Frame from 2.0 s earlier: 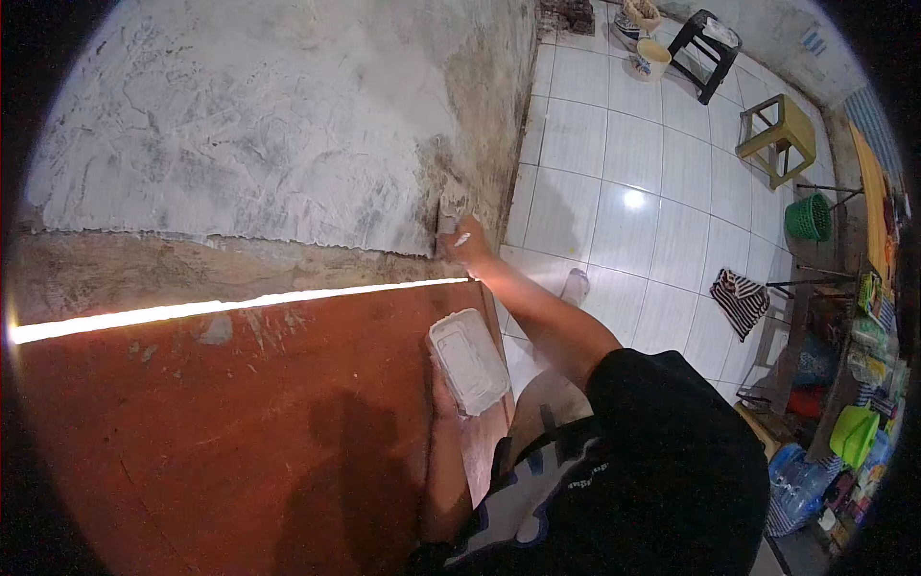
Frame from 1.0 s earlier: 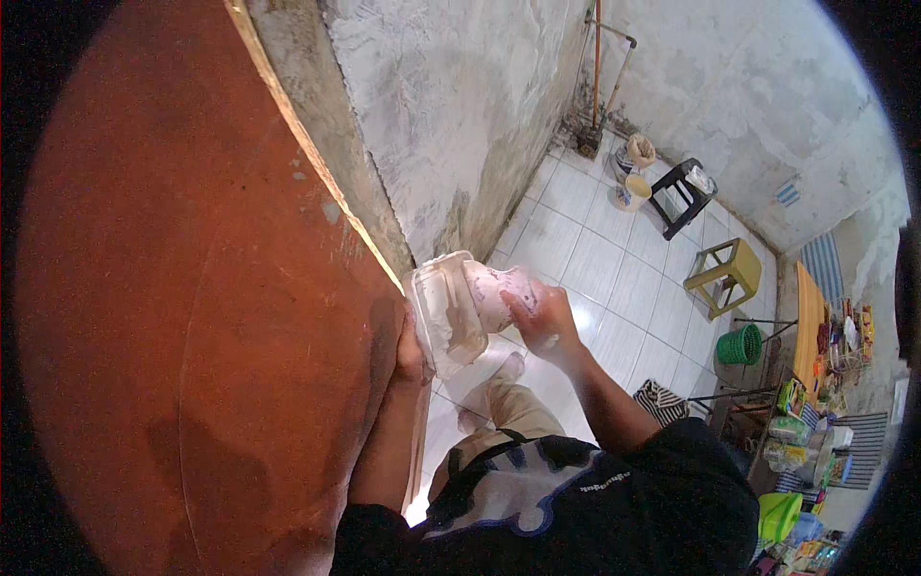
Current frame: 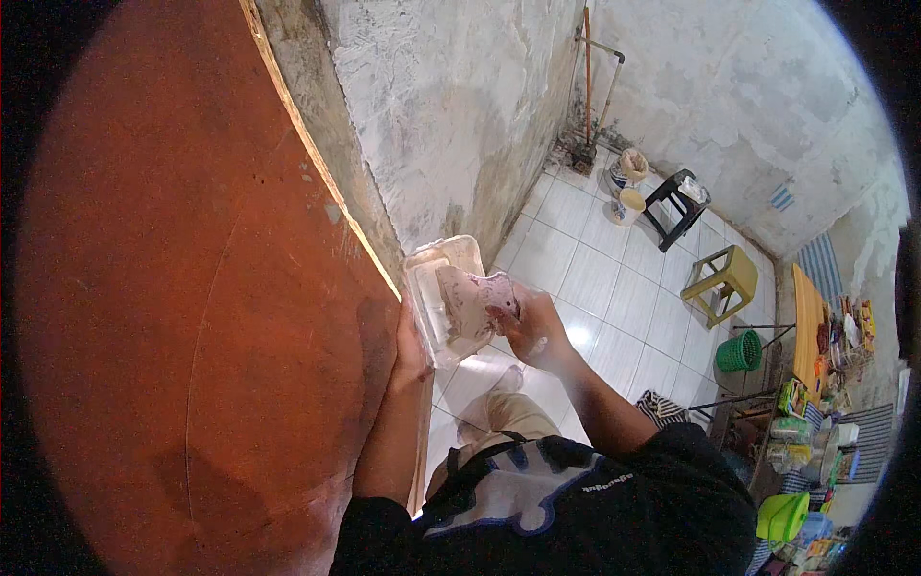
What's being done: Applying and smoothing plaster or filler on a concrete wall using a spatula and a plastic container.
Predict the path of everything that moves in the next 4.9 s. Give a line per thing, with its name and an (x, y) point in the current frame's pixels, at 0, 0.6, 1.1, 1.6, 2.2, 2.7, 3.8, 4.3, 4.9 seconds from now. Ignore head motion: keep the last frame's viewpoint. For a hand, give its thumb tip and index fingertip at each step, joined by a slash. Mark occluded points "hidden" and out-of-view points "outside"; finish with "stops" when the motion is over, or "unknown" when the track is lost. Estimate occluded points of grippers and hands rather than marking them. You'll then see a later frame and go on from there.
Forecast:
rectangular plastic plaster container: (443, 301) (439, 310) (435, 319) (433, 325) (434, 334) (440, 344) (421, 372) (426, 377) (429, 381)
plaster-covered spatula: (478, 304) (476, 313) (479, 317) (473, 326) (477, 318) (480, 322) (435, 303) (436, 298) (447, 306)
left hand: (400, 295)/(434, 276) (396, 303)/(430, 280) (394, 316)/(420, 291) (393, 320)/(419, 295) (392, 325)/(420, 306) (396, 340)/(422, 322) (388, 361)/(405, 352) (394, 366)/(412, 358) (397, 371)/(415, 363)
right hand: (490, 308)/(490, 295) (488, 318)/(489, 311) (496, 334)/(498, 309) (511, 341)/(492, 320) (493, 330)/(484, 317) (502, 327)/(503, 307) (444, 305)/(452, 294) (449, 297)/(452, 290) (463, 310)/(462, 305)

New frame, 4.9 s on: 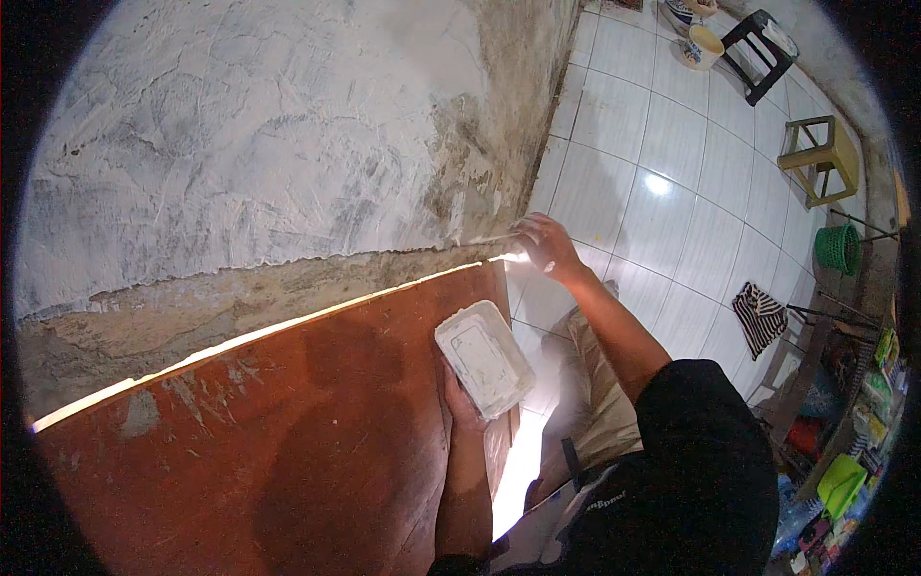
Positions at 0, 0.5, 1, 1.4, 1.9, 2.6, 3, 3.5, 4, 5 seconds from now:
plaster-covered spatula: (494, 238) (468, 225) (478, 226) (486, 247) (468, 248) (471, 245) (457, 222) (474, 243) (463, 223) (462, 191)
right hand: (517, 239)/(515, 232) (484, 218)/(480, 211) (502, 225)/(499, 217) (505, 259)/(500, 250) (484, 262)/(479, 252) (485, 252)/(484, 242) (477, 220)/(468, 214) (493, 245)/(490, 234) (477, 217)/(479, 212) (465, 181)/(466, 173)

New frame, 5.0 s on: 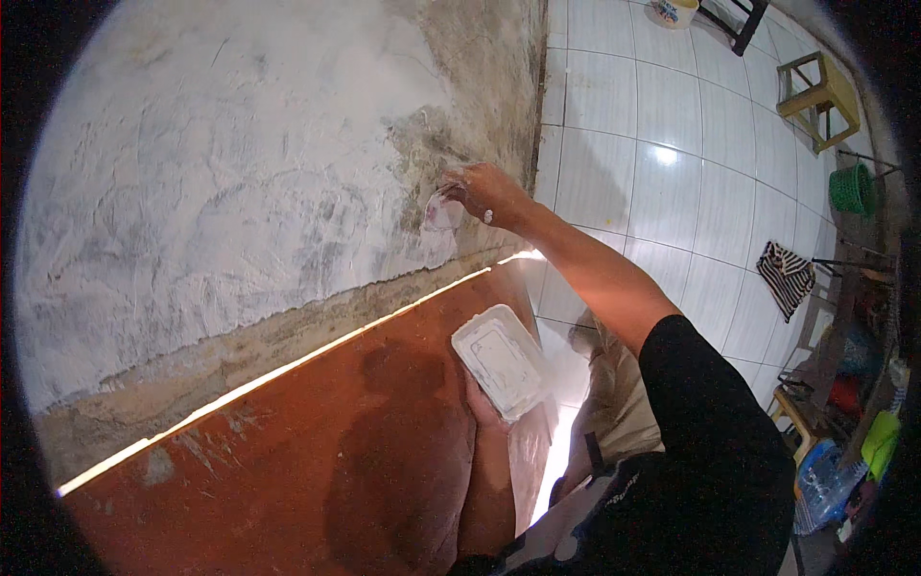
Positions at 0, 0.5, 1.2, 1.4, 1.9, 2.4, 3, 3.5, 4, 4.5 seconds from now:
plaster-covered spatula: (443, 206) (493, 205) (430, 202) (472, 195) (480, 229) (424, 210) (463, 162) (417, 256) (429, 231) (422, 207)
right hand: (445, 195)/(444, 187) (501, 204)/(512, 194) (441, 191)/(439, 198) (473, 204)/(471, 205) (485, 225)/(487, 223) (423, 208)/(434, 184) (472, 174)/(484, 161) (439, 285)/(427, 268) (449, 253)/(447, 237) (425, 214)/(441, 195)

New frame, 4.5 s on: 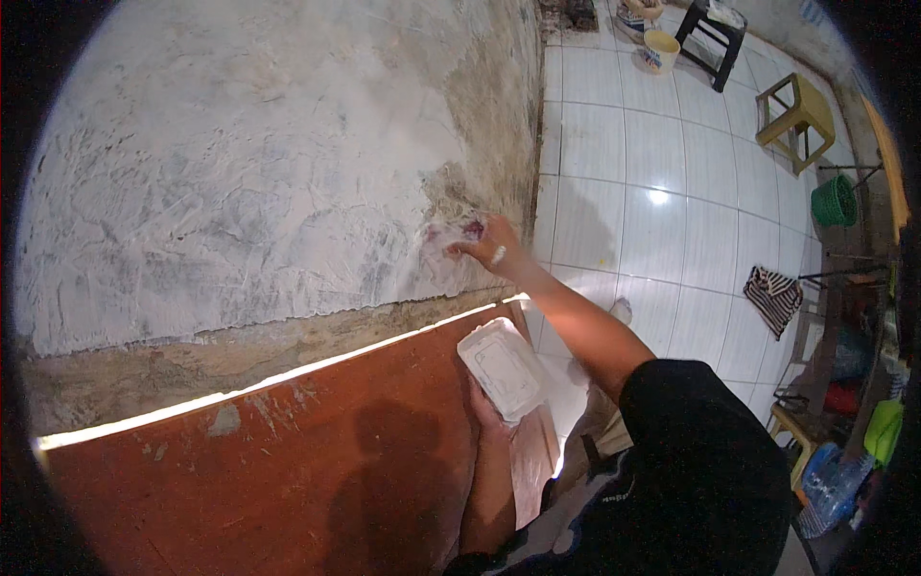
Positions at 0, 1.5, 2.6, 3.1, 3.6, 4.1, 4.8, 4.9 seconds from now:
rectangular plastic plaster container: (504, 370) (496, 380) (519, 317) (530, 381) (441, 366) (457, 355) (460, 352) (459, 362)
plaster-covered spatula: (448, 245) (460, 258) (602, 285) (536, 207) (537, 344) (483, 399) (466, 442) (472, 431)
left hand: (469, 370)/(485, 346) (463, 379)/(479, 355) (458, 352)/(471, 278) (444, 416)/(473, 325) (363, 408)/(395, 336) (392, 389)/(430, 313) (392, 383)/(431, 327) (389, 396)/(426, 330)
right hand: (451, 250)/(462, 236) (475, 275)/(478, 266) (592, 245)/(575, 276) (579, 244)/(543, 222) (579, 355)/(588, 284) (511, 409)/(508, 386) (489, 445)/(474, 425) (499, 436)/(481, 415)

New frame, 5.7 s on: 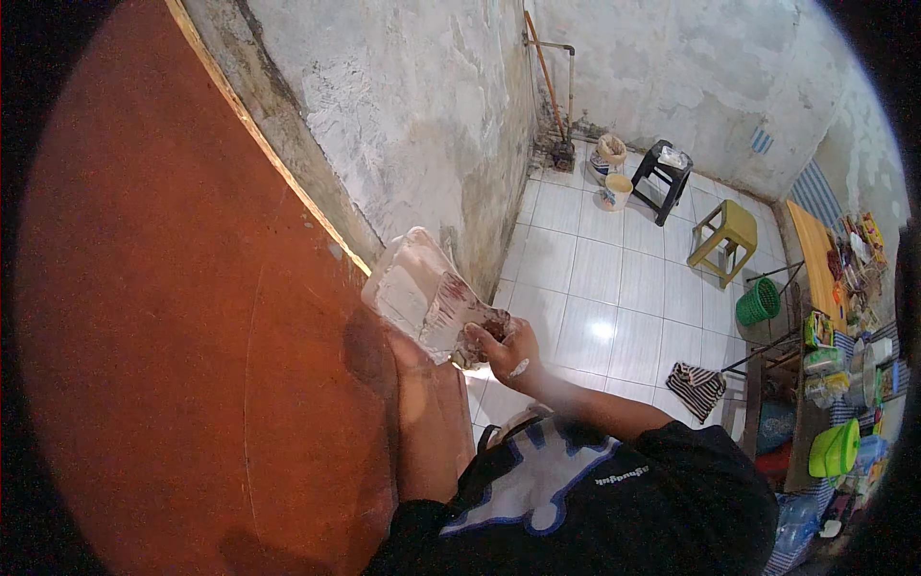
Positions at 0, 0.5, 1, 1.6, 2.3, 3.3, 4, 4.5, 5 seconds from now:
rectangular plastic plaster container: (417, 294) (401, 300) (423, 299) (432, 299) (440, 300) (427, 302) (444, 329) (446, 335) (440, 330)
plaster-covered spatula: (463, 317) (456, 297) (454, 304) (461, 307) (464, 305) (435, 315) (504, 273) (456, 257) (461, 286)
left hand: (372, 319)/(391, 273) (356, 325)/(375, 278) (375, 314)/(403, 279) (374, 304)/(411, 278) (393, 300)/(424, 271) (371, 299)/(421, 273) (401, 325)/(424, 305) (410, 332)/(427, 319) (405, 330)/(420, 315)
right hand: (472, 327)/(472, 329) (479, 301)/(476, 300) (472, 309)/(468, 298) (476, 313)/(474, 303) (482, 304)/(478, 299) (454, 323)/(458, 308) (521, 272)/(511, 276) (458, 270)/(466, 276) (469, 298)/(475, 301)

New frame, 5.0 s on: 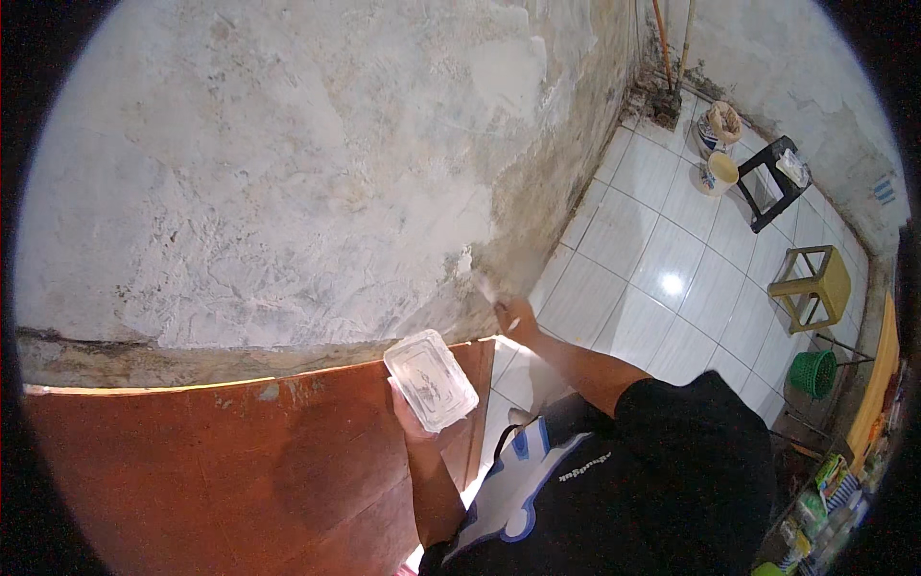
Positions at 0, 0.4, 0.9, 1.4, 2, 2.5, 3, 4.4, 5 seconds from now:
rectangular plastic plaster container: (430, 380) (427, 378) (428, 385) (421, 403) (433, 392) (426, 400) (434, 407) (440, 413) (445, 404)
plaster-covered spatula: (488, 292) (486, 268) (484, 285) (477, 308) (459, 294) (469, 287) (486, 259) (503, 244) (484, 264)
left hand: (390, 380)/(415, 354) (385, 380)/(409, 355) (387, 388)/(409, 364) (383, 405)/(404, 379) (394, 394)/(416, 369) (386, 402)/(406, 378) (399, 403)/(418, 379) (403, 415)/(419, 388) (409, 406)/(425, 380)
right hand: (493, 310)/(500, 314) (487, 265)/(492, 270) (482, 298)/(493, 305) (483, 327)/(487, 325) (472, 297)/(476, 291) (468, 294)/(476, 293) (494, 264)/(503, 264) (503, 258)/(505, 256) (500, 288)/(499, 275)

